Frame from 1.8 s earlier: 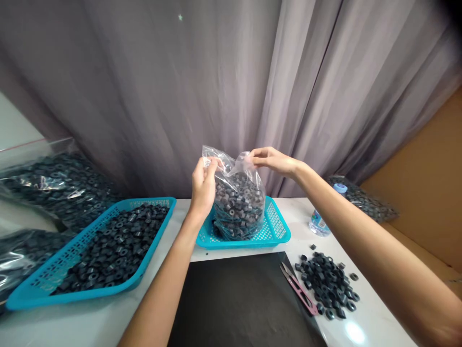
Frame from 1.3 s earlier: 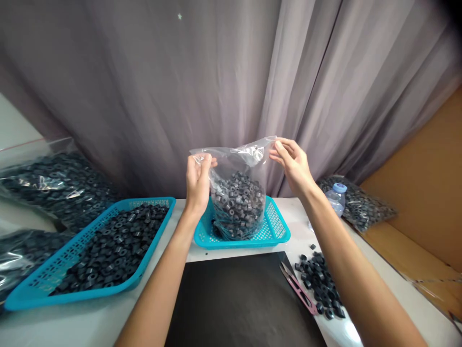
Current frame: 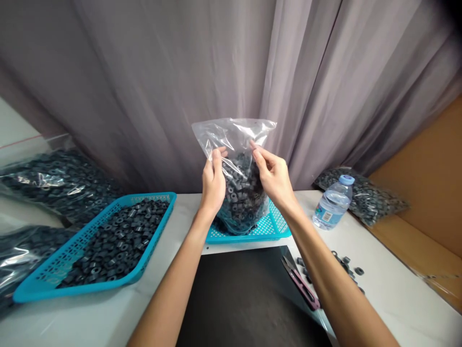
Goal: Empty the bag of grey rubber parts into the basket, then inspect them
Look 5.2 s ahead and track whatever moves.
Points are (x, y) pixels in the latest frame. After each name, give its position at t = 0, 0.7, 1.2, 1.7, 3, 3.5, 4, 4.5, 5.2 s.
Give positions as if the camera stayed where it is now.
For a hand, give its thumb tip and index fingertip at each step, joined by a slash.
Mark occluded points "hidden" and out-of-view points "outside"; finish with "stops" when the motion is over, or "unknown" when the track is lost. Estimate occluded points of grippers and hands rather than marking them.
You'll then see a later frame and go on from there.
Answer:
clear plastic bag of grey rubber parts: (239, 176) (239, 180) (239, 182) (241, 177) (243, 176) (244, 175) (242, 181) (247, 172) (243, 169)
left hand: (218, 152)/(229, 152) (221, 149)/(231, 151) (227, 156)/(234, 150) (221, 146)/(230, 146) (231, 155)/(233, 157) (229, 154)/(236, 157) (227, 172)/(230, 166) (228, 165)/(227, 165) (221, 164)/(220, 164)
right hand: (252, 153)/(244, 146) (253, 152)/(243, 147) (253, 157)/(249, 160) (260, 157)/(258, 162) (270, 147)/(268, 153) (270, 148)/(267, 150) (260, 176)/(258, 178) (266, 164)/(262, 166) (265, 161)/(263, 161)

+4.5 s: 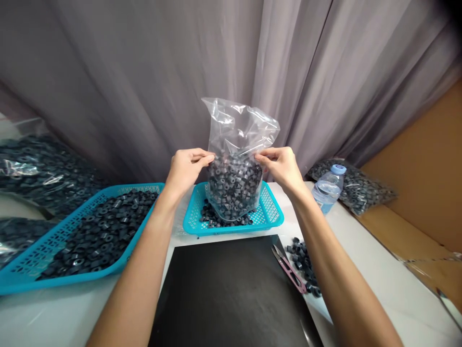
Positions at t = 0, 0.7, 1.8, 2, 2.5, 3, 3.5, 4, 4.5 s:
clear plastic bag of grey rubber parts: (236, 162) (232, 160) (246, 152) (248, 153) (245, 158) (242, 154) (241, 156) (239, 146) (236, 142)
left hand: (216, 155)/(215, 155) (208, 154)/(207, 154) (223, 155)/(223, 154) (226, 155)/(227, 154) (221, 157)/(223, 155) (221, 156)/(222, 155) (218, 154)/(219, 153) (214, 152)/(214, 149) (211, 149)/(210, 145)
right hand: (256, 153)/(252, 157) (255, 150)/(253, 151) (269, 147)/(265, 147) (271, 145)/(266, 146) (266, 147)/(262, 150) (264, 149)/(261, 153) (263, 146)/(259, 149) (263, 141)/(260, 146) (260, 138)/(258, 145)

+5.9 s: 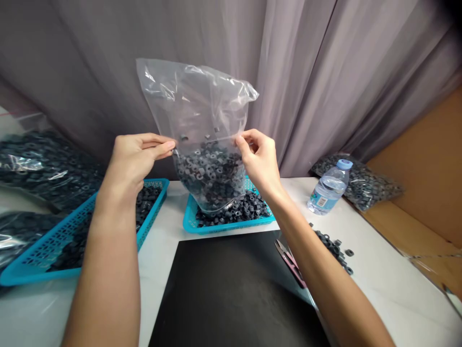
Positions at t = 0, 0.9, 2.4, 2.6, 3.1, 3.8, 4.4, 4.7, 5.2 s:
clear plastic bag of grey rubber parts: (205, 133) (207, 144) (237, 136) (243, 132) (242, 137) (248, 126) (257, 138) (254, 139) (252, 130)
left hand: (178, 147)/(176, 141) (209, 167)/(204, 159) (241, 157)/(231, 151) (244, 158)/(235, 152) (242, 159)/(235, 151) (247, 160)/(239, 149) (254, 165)/(248, 157) (253, 164)/(248, 158) (249, 161)/(245, 157)
right hand: (236, 137)/(233, 145) (223, 168)/(226, 153) (254, 150)/(255, 153) (255, 150)/(256, 152) (252, 151)/(252, 160) (252, 159)/(259, 169) (263, 170)/(269, 174) (261, 167)/(267, 173) (265, 158)/(268, 169)

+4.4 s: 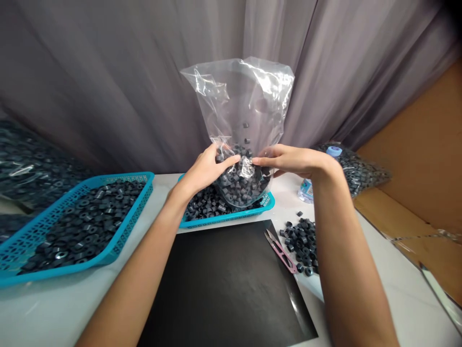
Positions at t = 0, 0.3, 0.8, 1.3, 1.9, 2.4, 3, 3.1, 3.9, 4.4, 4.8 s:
clear plastic bag of grey rubber parts: (242, 127) (239, 128) (236, 119) (214, 117) (195, 123) (188, 121) (186, 126) (188, 129) (184, 114) (211, 115) (224, 112)
left hand: (240, 156)/(235, 148) (238, 155)/(234, 149) (234, 152)/(231, 148) (217, 152)/(212, 145) (200, 162)/(195, 147) (189, 155)/(189, 148) (190, 151)/(188, 144) (191, 151)/(189, 144) (187, 143)/(182, 129) (204, 141)/(204, 129) (215, 145)/(210, 131)
right hand: (250, 162)/(256, 165) (247, 158)/(254, 165) (250, 148)/(255, 160) (232, 144)/(233, 157) (208, 164)/(213, 159) (206, 161)/(208, 160) (210, 156)/(209, 159) (210, 157)/(209, 159) (210, 150)/(208, 152) (230, 143)/(227, 144) (238, 140)/(235, 142)

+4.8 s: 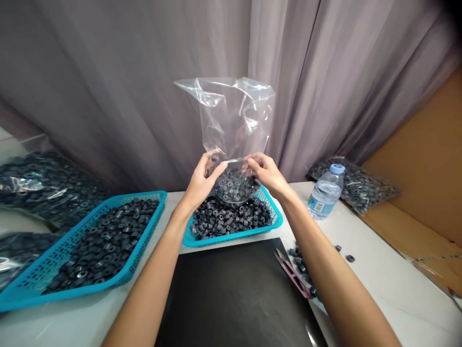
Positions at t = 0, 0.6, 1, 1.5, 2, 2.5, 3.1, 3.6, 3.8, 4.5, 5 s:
clear plastic bag of grey rubber parts: (234, 136) (229, 139) (226, 142) (226, 138) (222, 135) (207, 139) (209, 137) (209, 140) (208, 139) (206, 136) (203, 135)
left hand: (226, 166)/(222, 153) (220, 161)/(215, 154) (206, 152)/(210, 153) (203, 148)/(204, 150) (200, 151)/(213, 160) (191, 158)/(206, 166) (204, 164)/(207, 166) (199, 160)/(206, 166) (196, 157)/(205, 164) (199, 166)/(204, 171) (200, 169)/(203, 171)
right hand: (246, 160)/(244, 161) (243, 161)/(240, 162) (243, 161)/(239, 162) (239, 161)/(237, 165) (233, 161)/(230, 166) (222, 168)/(220, 173) (222, 189)/(218, 184) (224, 187)/(219, 177) (224, 186)/(217, 176) (220, 192)/(216, 180) (219, 193)/(216, 182)

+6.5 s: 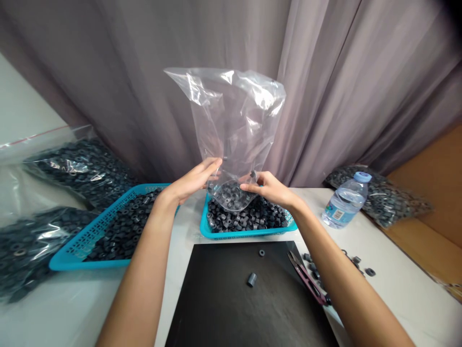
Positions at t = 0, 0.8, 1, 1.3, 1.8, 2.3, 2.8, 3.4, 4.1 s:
clear plastic bag of grey rubber parts: (233, 133) (234, 131) (231, 131) (232, 129) (239, 126) (239, 129) (238, 126) (259, 128) (264, 120)
left hand: (223, 159)/(225, 161) (220, 161)/(223, 162) (219, 160)/(221, 160) (216, 176)/(216, 175) (223, 178)/(222, 172) (223, 170)/(221, 167) (228, 169)/(228, 167) (200, 202)/(198, 200) (195, 210)/(196, 211)
right hand: (240, 186)/(237, 183) (236, 185)/(233, 184) (237, 184)/(234, 184) (236, 183)/(235, 186) (236, 184)/(236, 188) (239, 183)/(239, 172) (252, 163)/(246, 166) (265, 160)/(262, 162) (271, 156)/(268, 158)

